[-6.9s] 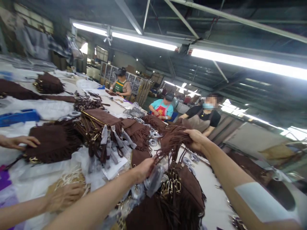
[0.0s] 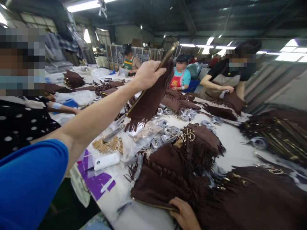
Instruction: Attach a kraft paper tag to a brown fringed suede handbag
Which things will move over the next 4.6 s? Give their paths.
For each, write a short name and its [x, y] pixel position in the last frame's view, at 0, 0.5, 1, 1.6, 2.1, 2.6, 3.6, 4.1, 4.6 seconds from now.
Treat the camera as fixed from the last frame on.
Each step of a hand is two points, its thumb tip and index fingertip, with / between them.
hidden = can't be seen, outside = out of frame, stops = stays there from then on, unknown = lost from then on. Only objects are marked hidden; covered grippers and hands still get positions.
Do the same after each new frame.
brown fringed suede handbag: [161, 188] [150, 195] [154, 190] [158, 187] [161, 184] [164, 179] [139, 206] [151, 201] [143, 208]
brown fringed suede handbag: [153, 93] [177, 167] [174, 160] stops
left hand: [164, 69]/[161, 74] [160, 152]/[162, 152] [115, 149]/[114, 152] [115, 194]/[121, 194] [111, 196]/[118, 193] [106, 180]/[109, 181] [116, 174]/[117, 178] [117, 174]/[118, 178] [116, 173]/[116, 176]
right hand: [175, 212]/[169, 211] [169, 224]/[164, 221] [170, 185]/[169, 184] [176, 191]/[176, 188] unknown

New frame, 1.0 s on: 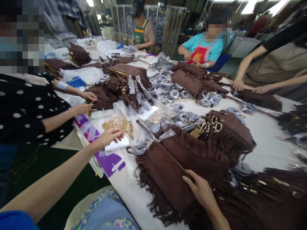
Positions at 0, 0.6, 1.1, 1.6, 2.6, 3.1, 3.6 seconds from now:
brown fringed suede handbag: [166, 179] [168, 174] [172, 171] [177, 169] [149, 191] [162, 189] [153, 194]
left hand: [124, 133]/[123, 137] [125, 175]/[130, 175] [121, 176]/[128, 175] [116, 162]/[119, 162] [125, 156]/[127, 159] stops
right hand: [184, 176]/[182, 174] [188, 180]/[187, 176] unknown

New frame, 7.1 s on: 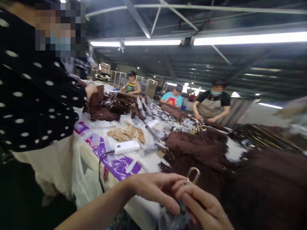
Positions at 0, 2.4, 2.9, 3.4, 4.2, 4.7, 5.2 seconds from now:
brown fringed suede handbag: [194, 172] [194, 172] [199, 201] [196, 192] [191, 180] [184, 184] [184, 181]
coiled plastic-wrapped strap with gold clasps: [175, 217] hidden hidden outside outside outside outside
left hand: [182, 220]/[192, 188] outside outside unknown

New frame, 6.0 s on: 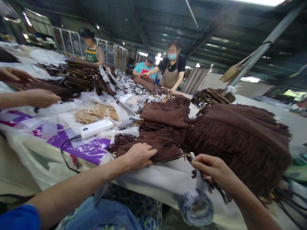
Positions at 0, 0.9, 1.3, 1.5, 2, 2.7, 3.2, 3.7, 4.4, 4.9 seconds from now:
brown fringed suede handbag: [151, 146] [155, 143] [152, 146] [153, 146] [152, 146] [156, 149] [155, 148] [178, 111] [159, 141] [158, 140]
coiled plastic-wrapped strap with gold clasps: [196, 206] [170, 201] [164, 202] [169, 209] [168, 208] [174, 210] [167, 209] [188, 196] [168, 204] [166, 202]
left hand: [151, 163]/[152, 158] [153, 134]/[151, 135] [146, 154]/[149, 154] [148, 139]/[150, 141] [140, 149]/[143, 152] [134, 146]/[137, 150] [144, 148]/[149, 138] [163, 101]/[166, 101] [162, 147]/[155, 157] [158, 148]/[157, 153]
right hand: [191, 162]/[196, 168] [160, 151]/[164, 154] [164, 151]/[165, 155] [169, 158]/[169, 161] [170, 157]/[172, 162] [178, 168]/[178, 171] [169, 159]/[168, 162] [214, 166]/[211, 172] [171, 173]/[167, 177] [173, 166]/[172, 171]

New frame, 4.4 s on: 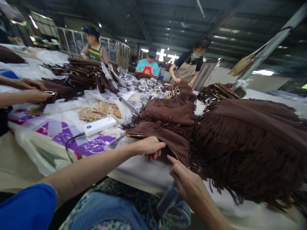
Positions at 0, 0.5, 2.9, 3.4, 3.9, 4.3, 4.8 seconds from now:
brown fringed suede handbag: [163, 139] [163, 137] [162, 140] [162, 140] [161, 139] [155, 134] [156, 134]
coiled plastic-wrapped strap with gold clasps: [174, 204] [172, 203] [183, 208] [182, 203] [180, 200] [175, 191] [169, 183]
right hand: [177, 172]/[173, 177] [179, 166]/[178, 170] [182, 154]/[184, 155] [179, 151]/[182, 154] [187, 145]/[185, 149] [189, 135]/[186, 135] [200, 144]/[196, 148]

